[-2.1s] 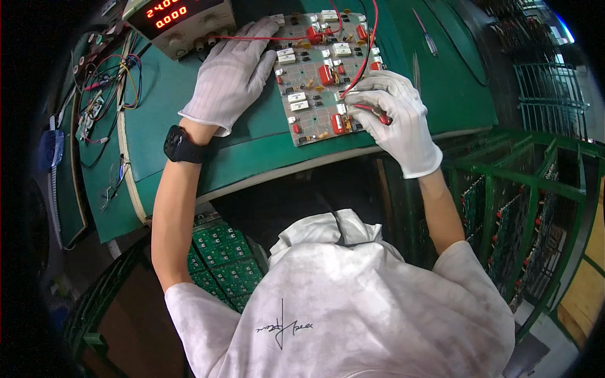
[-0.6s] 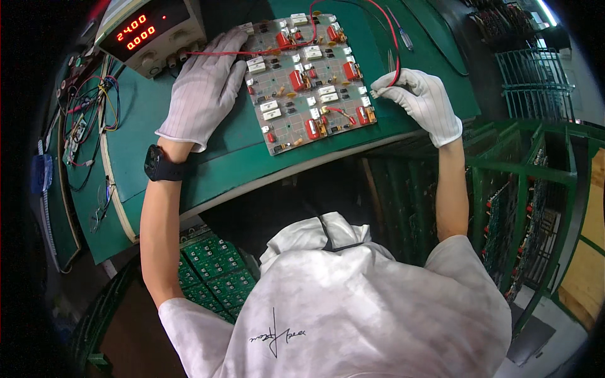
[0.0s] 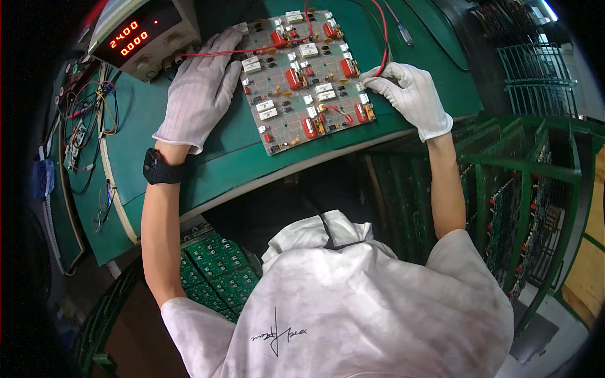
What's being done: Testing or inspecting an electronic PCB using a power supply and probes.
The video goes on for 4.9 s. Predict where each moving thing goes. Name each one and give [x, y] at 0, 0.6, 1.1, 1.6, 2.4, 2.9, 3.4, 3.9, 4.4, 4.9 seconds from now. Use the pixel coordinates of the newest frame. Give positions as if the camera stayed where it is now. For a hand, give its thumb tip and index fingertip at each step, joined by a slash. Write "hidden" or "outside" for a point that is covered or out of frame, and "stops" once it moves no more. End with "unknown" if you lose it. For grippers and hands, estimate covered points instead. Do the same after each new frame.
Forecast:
red and black power lead with white plug: [387, 41] [381, 45] [377, 43] [381, 47] [381, 47] [381, 47] [381, 47] [381, 47] [378, 41] [373, 34]
metal tweezers: [389, 54] [389, 54] [389, 54] [392, 64] [385, 108] [382, 127] [384, 128] [396, 112] [386, 72] [386, 72]
right hand: [367, 82]/[370, 76] [363, 92]/[362, 76] [365, 89]/[375, 80] [394, 75]/[408, 83] [388, 130]/[392, 128] [379, 147]/[390, 147] [381, 147]/[392, 149] [389, 134]/[400, 140] [363, 92]/[368, 77] [368, 89]/[369, 81]

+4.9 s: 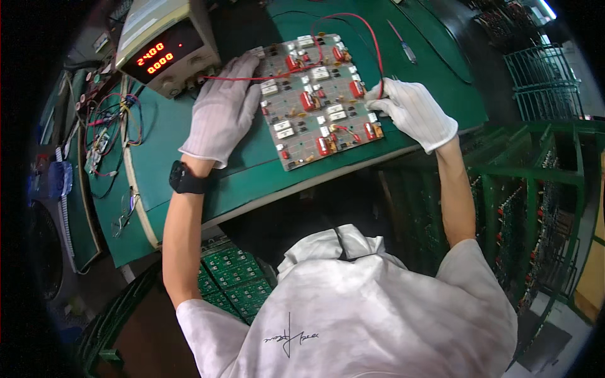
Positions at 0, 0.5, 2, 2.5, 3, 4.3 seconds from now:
red and black power lead with white plug: [378, 57] [377, 25] [366, 29] stops
small LED test plug with short wires: [346, 129] [346, 129] [343, 128] [346, 75] [337, 71] [326, 79]
right hand: [376, 108]/[377, 100] [365, 59]/[364, 56] [346, 127]/[338, 117] [336, 82]/[337, 73] [324, 83]/[324, 70] [406, 106]/[419, 112]

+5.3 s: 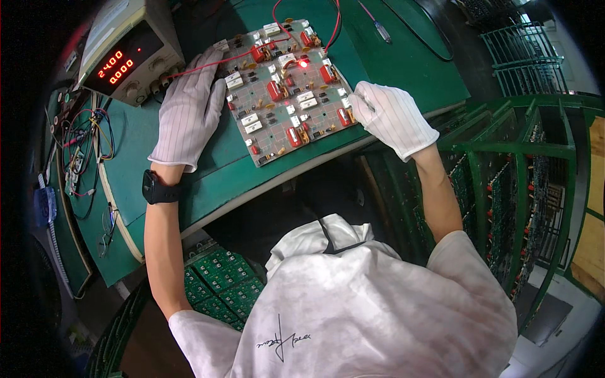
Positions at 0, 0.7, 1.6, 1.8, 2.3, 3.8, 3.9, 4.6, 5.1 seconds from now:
red and black power lead with white plug: [338, 15] [332, 7] outside outside stops
small LED test plug with short wires: [294, 62] [294, 62] [294, 62] [294, 62] [294, 62] [301, 58] [298, 34] [282, 26] [276, 26]
metal tweezers: [348, 87] [367, 72] stops
right hand: [353, 103]/[362, 99] [327, 52]/[331, 40] [312, 10]/[320, 9] [311, 13]/[317, 12] [309, 16]/[317, 14] [294, 67]/[293, 61] [286, 48]/[285, 41] [277, 37]/[281, 24] [299, 27]/[296, 13]

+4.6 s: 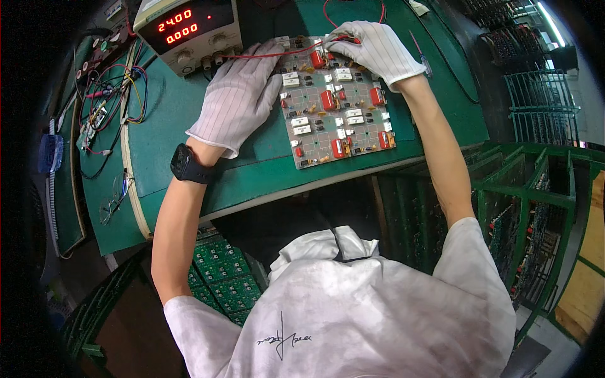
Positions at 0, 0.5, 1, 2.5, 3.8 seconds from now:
metal tweezers: [410, 102] [410, 102] [414, 88] [398, 71] hidden
right hand: [333, 47]/[338, 35] [360, 45]/[357, 29] [413, 101]/[424, 111] [397, 71]/[410, 75] [337, 49]/[341, 38]

